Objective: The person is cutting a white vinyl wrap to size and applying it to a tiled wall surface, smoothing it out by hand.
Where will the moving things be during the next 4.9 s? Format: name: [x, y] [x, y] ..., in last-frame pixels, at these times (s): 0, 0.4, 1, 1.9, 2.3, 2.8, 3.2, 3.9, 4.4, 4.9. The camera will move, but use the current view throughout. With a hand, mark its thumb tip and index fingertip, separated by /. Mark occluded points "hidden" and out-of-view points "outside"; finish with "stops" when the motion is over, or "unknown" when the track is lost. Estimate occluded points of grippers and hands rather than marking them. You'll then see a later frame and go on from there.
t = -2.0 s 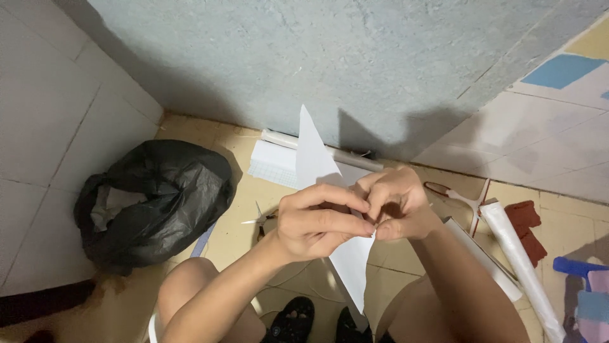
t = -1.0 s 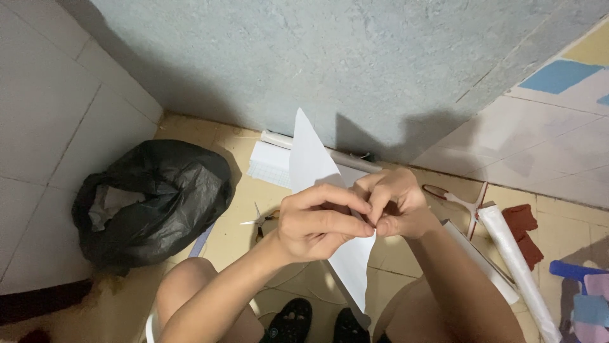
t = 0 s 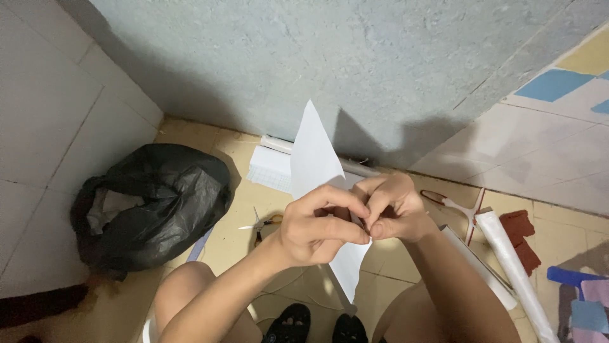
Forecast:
left hand: [364, 226]/[368, 242] [362, 225]/[366, 241] [367, 232]/[364, 245] [369, 234]/[362, 239] [364, 234]/[359, 247] [362, 243]/[358, 250] stops
right hand: [374, 235]/[374, 230] [366, 237]/[370, 230] [370, 247]/[369, 231] [367, 245]/[369, 231] [366, 247]/[367, 235] stops

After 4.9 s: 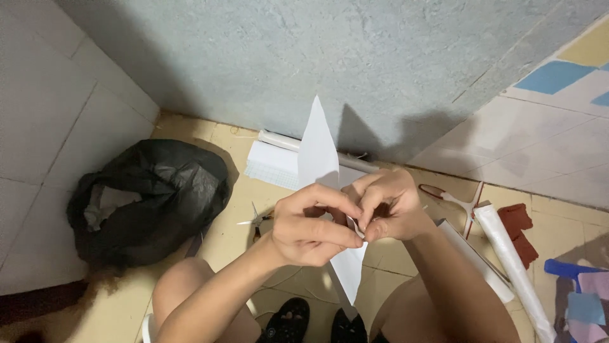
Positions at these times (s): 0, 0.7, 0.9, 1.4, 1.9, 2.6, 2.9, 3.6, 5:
white vinyl wrap sheet: [324, 178] [325, 176] [326, 176] [323, 176] [323, 175] [321, 174] [320, 176] [349, 230] [310, 147]
left hand: [360, 236]/[360, 245] [360, 237]/[360, 246] [360, 236]/[358, 244] [358, 235]/[358, 243] [357, 236]/[356, 244] [357, 233]/[357, 241] [356, 226]/[358, 238] [375, 203]/[355, 196] [162, 120]/[125, 99]
right hand: [364, 246]/[362, 229] [366, 244]/[362, 230] [365, 244]/[363, 229] [364, 244]/[362, 229] [364, 243]/[362, 229] [363, 240]/[360, 227] [362, 238]/[359, 226] [379, 204]/[375, 202] [413, 98]/[417, 87]

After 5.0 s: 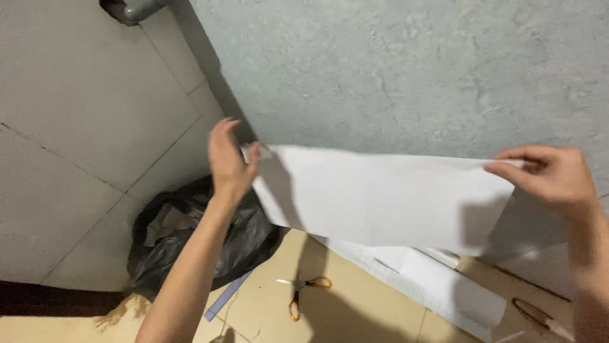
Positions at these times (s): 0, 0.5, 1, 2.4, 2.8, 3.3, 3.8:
white vinyl wrap sheet: [381, 195] [437, 198] [402, 196] [425, 301] [424, 306] [429, 315] [436, 325]
left hand: [257, 144]/[236, 122] [429, 160]/[438, 152] [399, 151]/[407, 125] [467, 249]/[468, 253] [478, 274]/[477, 259] [485, 286]/[483, 282] [492, 292]/[493, 283]
right hand: [495, 172]/[500, 162] [432, 121]/[439, 117] [413, 119]/[433, 108] [468, 261]/[469, 243] [466, 261]/[477, 223] [464, 265]/[488, 218] [486, 295]/[491, 234]

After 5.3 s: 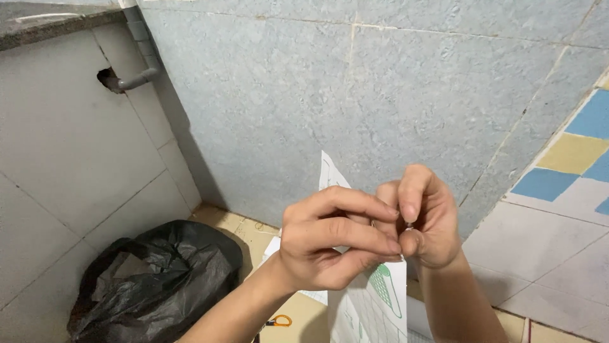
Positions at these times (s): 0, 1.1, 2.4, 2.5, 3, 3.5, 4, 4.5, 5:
white vinyl wrap sheet: [366, 295] [358, 296] [359, 295] [357, 295] [350, 288] [350, 282] [348, 276] stops
left hand: [397, 255]/[391, 248] [387, 248]/[381, 245] [379, 234]/[379, 256] [375, 232]/[374, 255] [364, 234]/[350, 231] [362, 229]/[350, 224] [355, 204]/[357, 233] [347, 202]/[364, 226] [352, 203]/[357, 227]
right hand: [407, 251]/[413, 216] [400, 247]/[411, 225] [385, 236]/[404, 222] [384, 235]/[404, 223] [374, 228]/[391, 217] [365, 216]/[384, 208] [360, 208]/[377, 201] stops

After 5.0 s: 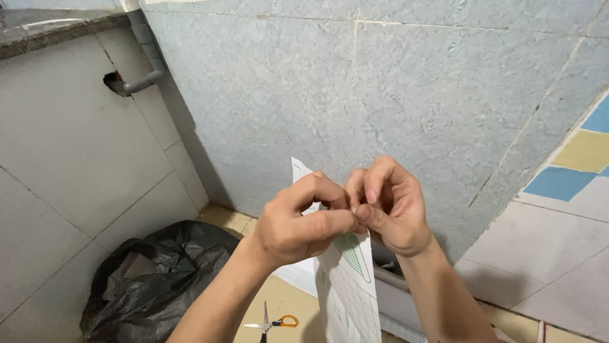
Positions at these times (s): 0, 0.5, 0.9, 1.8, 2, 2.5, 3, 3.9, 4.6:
left hand: [349, 201]/[355, 226] [365, 219]/[359, 221] [374, 232]/[364, 223] [374, 236]/[366, 228] [377, 238]/[365, 228] [372, 236]/[362, 234] [374, 236]/[368, 230] [356, 202]/[353, 218] [350, 199]/[344, 202]
right hand: [356, 207]/[375, 200] [370, 230]/[377, 194] [373, 226]/[381, 191] [376, 224]/[386, 192] [377, 227]/[387, 197] [371, 230]/[388, 203] [375, 229]/[388, 200] [365, 212]/[356, 202] [370, 193]/[372, 193]

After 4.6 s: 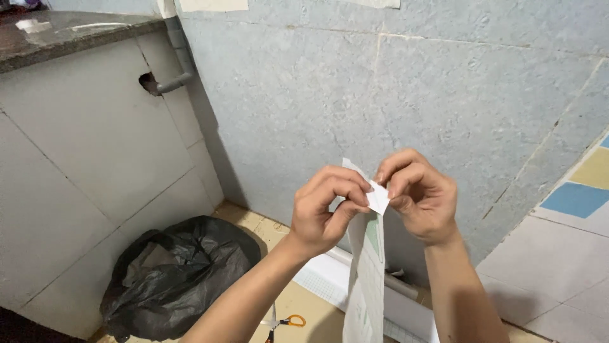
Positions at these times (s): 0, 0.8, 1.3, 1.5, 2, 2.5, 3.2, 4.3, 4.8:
white vinyl wrap sheet: [366, 272] [376, 267] [399, 195] [420, 157] outside hidden hidden hidden hidden
left hand: [370, 201]/[364, 204] [381, 177]/[380, 183] [407, 142]/[411, 139] [421, 117]/[427, 112] outside unknown
right hand: [389, 197]/[389, 197] [406, 189]/[406, 191] [412, 151]/[416, 129] [438, 116]/[440, 102] outside unknown

